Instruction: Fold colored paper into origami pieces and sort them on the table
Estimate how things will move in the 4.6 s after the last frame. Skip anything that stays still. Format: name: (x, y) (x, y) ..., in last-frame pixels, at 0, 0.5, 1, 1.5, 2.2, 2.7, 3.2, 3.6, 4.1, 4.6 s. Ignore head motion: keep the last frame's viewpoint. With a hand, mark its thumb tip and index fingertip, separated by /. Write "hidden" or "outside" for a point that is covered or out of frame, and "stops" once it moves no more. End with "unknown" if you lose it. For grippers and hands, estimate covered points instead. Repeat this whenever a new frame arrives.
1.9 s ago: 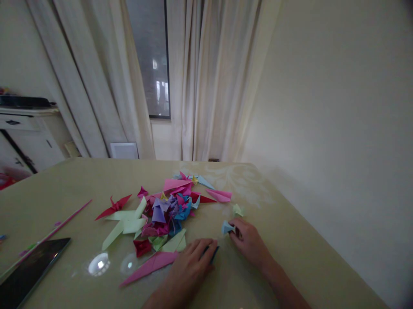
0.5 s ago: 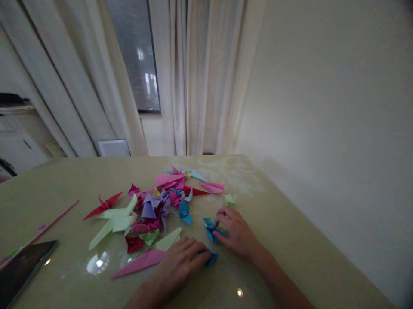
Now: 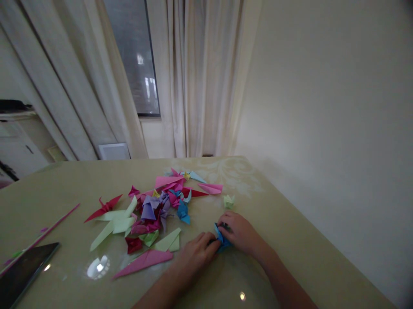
dark blue origami piece: (223, 243) (247, 244) (243, 235) stops
teal origami piece: (219, 231) (242, 232) hidden hidden hidden hidden hidden (247, 228) stops
pale green origami crane: (228, 201) (228, 201) (230, 199) (220, 220) (218, 230) (219, 229) (222, 221) (220, 208) (230, 198) (231, 201)
blue origami crane: (183, 212) (183, 212) (184, 212) (191, 235) (197, 235) (202, 226) (206, 224) (207, 226) (225, 211) (224, 208)
magenta origami crane: hidden hidden hidden (177, 203) (177, 203) (177, 203) (177, 203) (178, 206) (186, 192) (224, 206)
left hand: (212, 253)/(220, 247) (237, 259)/(247, 238) (176, 215)/(179, 214) (187, 236)/(192, 233) (192, 236)/(196, 236) (196, 227)/(202, 228) (174, 206)/(178, 199) (172, 206)/(177, 207) (183, 195)/(183, 196) (194, 207)/(198, 207)
right hand: (220, 228)/(218, 229) (236, 214)/(240, 224) (229, 214)/(224, 211) (221, 213)/(218, 212) (220, 228)/(219, 223) (221, 230)/(219, 226) (225, 220)/(222, 219) (212, 226)/(209, 225) (231, 209)/(225, 200) (226, 206)/(223, 206)

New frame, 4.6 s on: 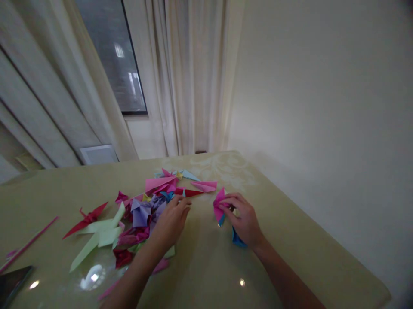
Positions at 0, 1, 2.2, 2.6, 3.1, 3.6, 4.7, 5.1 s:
magenta origami crane: (219, 204) (240, 199) stops
pale blue origami crane: (183, 196) (209, 206) (209, 206) (209, 206) (209, 206) (209, 206) hidden hidden
lavender origami crane: (159, 206) (160, 217) (207, 223) (213, 219) (221, 212) stops
small lavender origami crane: hidden hidden hidden (208, 210) (253, 182) (251, 195) (249, 193) (247, 195)
small turquoise origami crane: (167, 197) (167, 197) (167, 197) (167, 197) (179, 198) (194, 196) (222, 200) (222, 200)
pink paper airplane: (205, 186) (205, 186) (205, 186) (205, 186) (205, 186) (205, 186) (211, 187) (198, 176)
left hand: (188, 208)/(192, 207) (148, 213)/(152, 218) (159, 198)/(164, 196) (202, 215)/(208, 213) (169, 209)/(178, 201) (186, 206)/(192, 202) (206, 186)/(208, 178) (193, 184)/(194, 188)
right hand: (221, 205)/(219, 205) (236, 196)/(234, 190) (215, 217)/(207, 217) (211, 215)/(211, 219) (258, 184)/(255, 185) (256, 195)/(250, 191) (251, 187)/(248, 184) (252, 188)/(252, 180)

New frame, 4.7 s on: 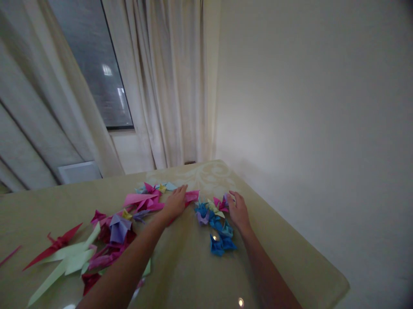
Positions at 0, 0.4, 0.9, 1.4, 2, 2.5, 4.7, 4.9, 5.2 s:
pink paper airplane: (191, 197) (176, 187) outside (131, 304) (149, 255) (151, 244) (136, 283) (134, 287) (137, 294)
long pink paper airplane: (116, 292) (116, 292) (116, 292) (116, 292) (116, 292) hidden (105, 301) (105, 302) (113, 300)
pale green paper airplane: (148, 267) (148, 267) (148, 267) (148, 267) (143, 271) (131, 270) (139, 301) (140, 300) outside
left hand: (187, 197)/(190, 189) (172, 197)/(174, 200) outside/(151, 295) unknown
right hand: (229, 195)/(228, 192) (227, 195)/(229, 188) outside (142, 277)/(153, 278) (162, 243)/(165, 244) (162, 247)/(165, 237) (152, 261)/(152, 265) (149, 266)/(149, 271) (147, 275)/(150, 261)

